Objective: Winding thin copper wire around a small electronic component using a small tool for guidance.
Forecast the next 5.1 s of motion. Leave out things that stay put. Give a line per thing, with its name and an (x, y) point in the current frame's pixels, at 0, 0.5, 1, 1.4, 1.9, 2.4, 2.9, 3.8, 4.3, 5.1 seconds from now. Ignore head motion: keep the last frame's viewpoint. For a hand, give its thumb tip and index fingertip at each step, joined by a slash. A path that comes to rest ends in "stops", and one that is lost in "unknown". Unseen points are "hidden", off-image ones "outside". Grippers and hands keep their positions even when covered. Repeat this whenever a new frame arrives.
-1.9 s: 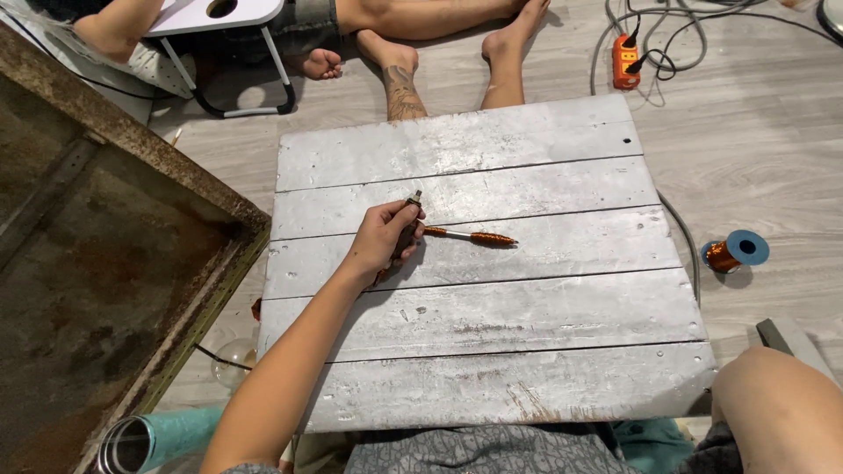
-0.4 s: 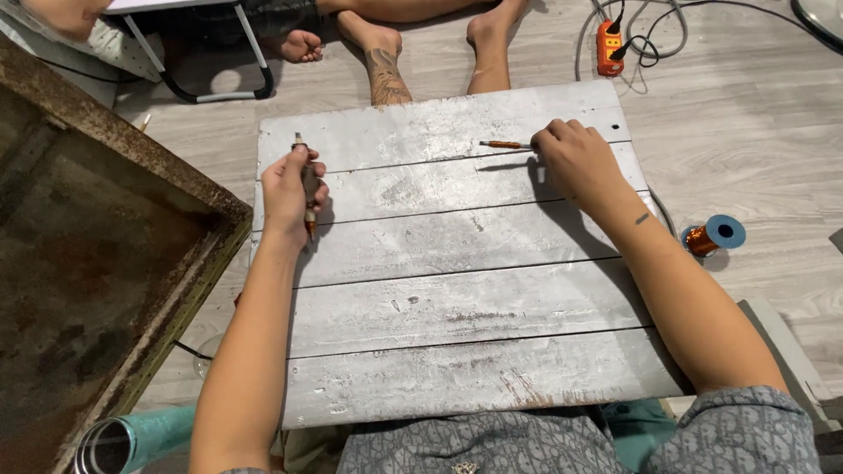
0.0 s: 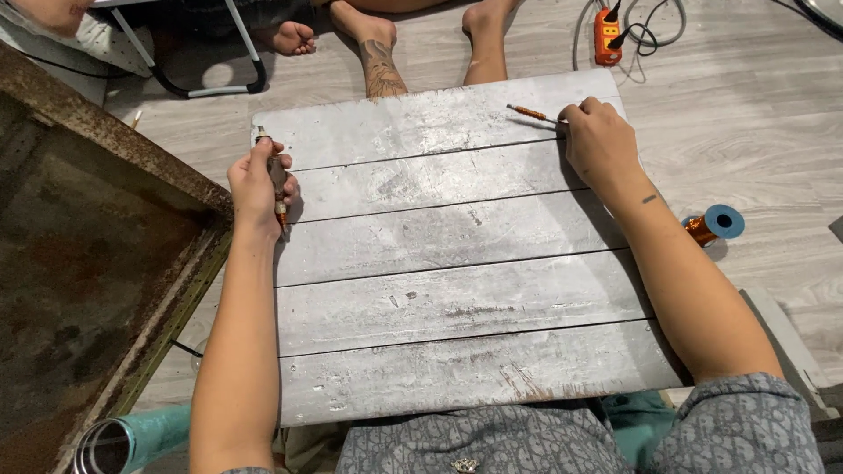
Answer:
small motor armature with copper windings: (274, 182) (283, 181) (334, 180) (406, 219) (431, 259) (422, 242) (425, 251) (421, 239) (421, 241) (433, 259)
left hand: (265, 139)/(279, 150) (276, 140)/(289, 153) (349, 163)/(356, 171) (427, 219)/(423, 215) (445, 270)/(431, 245) (435, 259)/(415, 233) (434, 267)/(420, 236) (430, 248)/(411, 225) (429, 251)/(412, 221) (442, 270)/(427, 235)
right hand: (567, 126)/(566, 120) (568, 123)/(564, 124) (524, 141)/(524, 108) (439, 233)/(432, 224) (454, 226)/(460, 228) (441, 254)/(453, 256) (454, 252)/(458, 261) (449, 249)/(448, 247) (449, 250)/(450, 263) (444, 245)/(455, 244)

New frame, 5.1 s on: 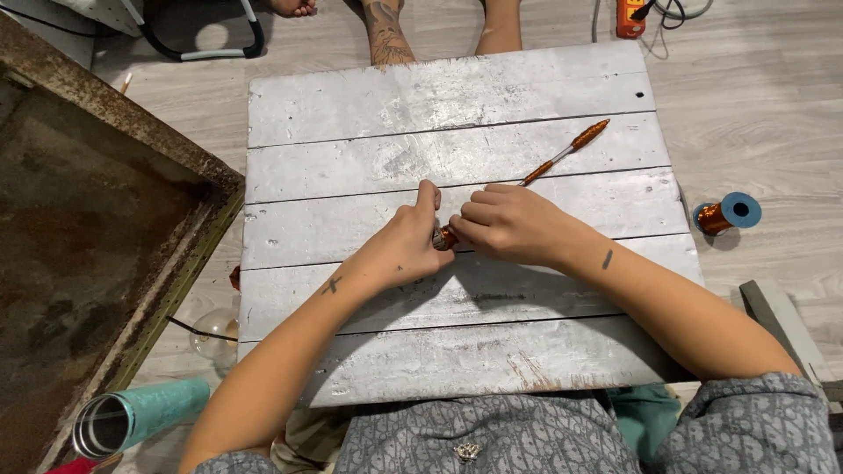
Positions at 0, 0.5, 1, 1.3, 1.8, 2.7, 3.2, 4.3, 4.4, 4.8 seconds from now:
small motor armature with copper windings: (443, 238) (437, 208) (441, 226) (448, 252) (439, 220) (437, 238) (439, 253) (432, 236) (437, 249) (445, 291)
thin metal rod wrapped with copper wire: (566, 151) (566, 151) (566, 151) (566, 151) (566, 151) (566, 151) (516, 189) (514, 222) (523, 219) (523, 240)
left hand: (452, 250)/(437, 212) (452, 220)/(423, 185) (453, 246)/(433, 195) (454, 268)/(445, 224) (449, 234)/(426, 197) (443, 259)/(433, 207) (445, 275)/(434, 233) (442, 253)/(432, 205) (444, 268)/(438, 225) (447, 318)/(448, 288)
right hand: (456, 224)/(467, 223) (461, 216)/(463, 213) (469, 214)/(467, 218) (467, 216)/(465, 216) (463, 235)/(464, 233) (461, 220)/(461, 223) (458, 203)/(463, 204) (466, 232)/(469, 237) (474, 240)/(479, 249) (480, 268)/(499, 283)

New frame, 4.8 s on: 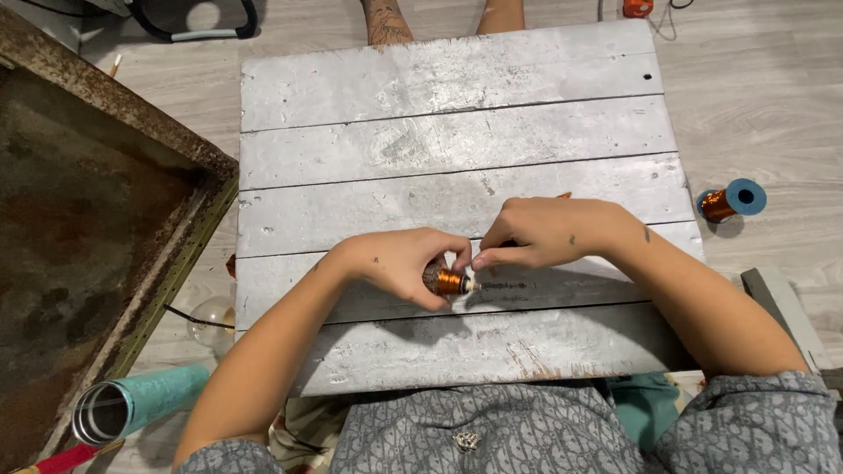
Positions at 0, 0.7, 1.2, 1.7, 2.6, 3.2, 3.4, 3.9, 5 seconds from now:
small motor armature with copper windings: (445, 279) (420, 263) (357, 225) (331, 196) (265, 127) (229, 127) (226, 126) (220, 121) (412, 174)
thin metal rod wrapped with copper wire: (527, 226) (550, 202) (558, 171) (562, 129) (588, 94) (620, 76) (620, 76) (622, 75) (641, 79)
left hand: (447, 307)/(448, 276) (450, 273)/(434, 288) (384, 225)/(373, 245) (367, 172)/(364, 197) (230, 78)/(259, 88) (176, 88)/(207, 92) (174, 85)/(205, 91) (170, 79)/(204, 86) (428, 164)/(436, 174)
right hand: (481, 255)/(500, 272) (511, 235)/(506, 231) (534, 191)/(523, 181) (545, 138)/(529, 127) (594, 104)/(570, 88) (629, 77)/(613, 61) (631, 79)/(612, 62) (633, 81)/(614, 64) (445, 189)/(434, 180)

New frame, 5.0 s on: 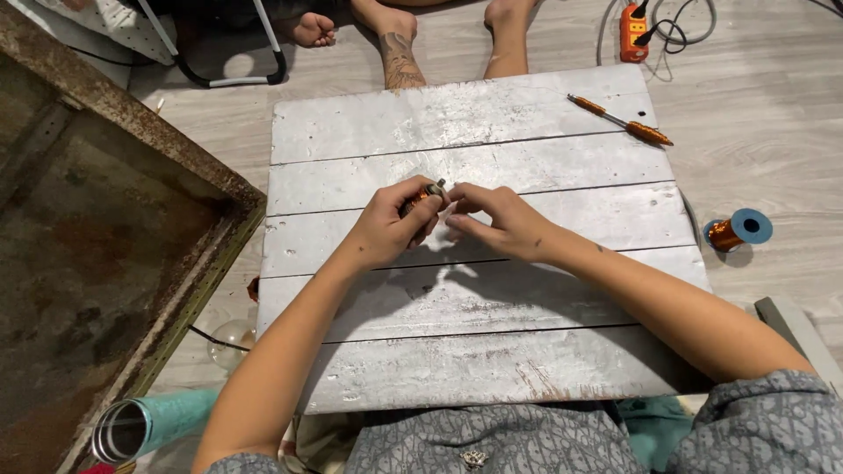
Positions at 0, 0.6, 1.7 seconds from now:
small motor armature with copper windings: (421, 204) (451, 255) (430, 218)
left hand: (436, 196)/(444, 205) (453, 267)/(449, 219) (442, 217)/(432, 196)
right hand: (452, 218)/(442, 210) (466, 218)/(468, 219) (471, 234)/(463, 229)

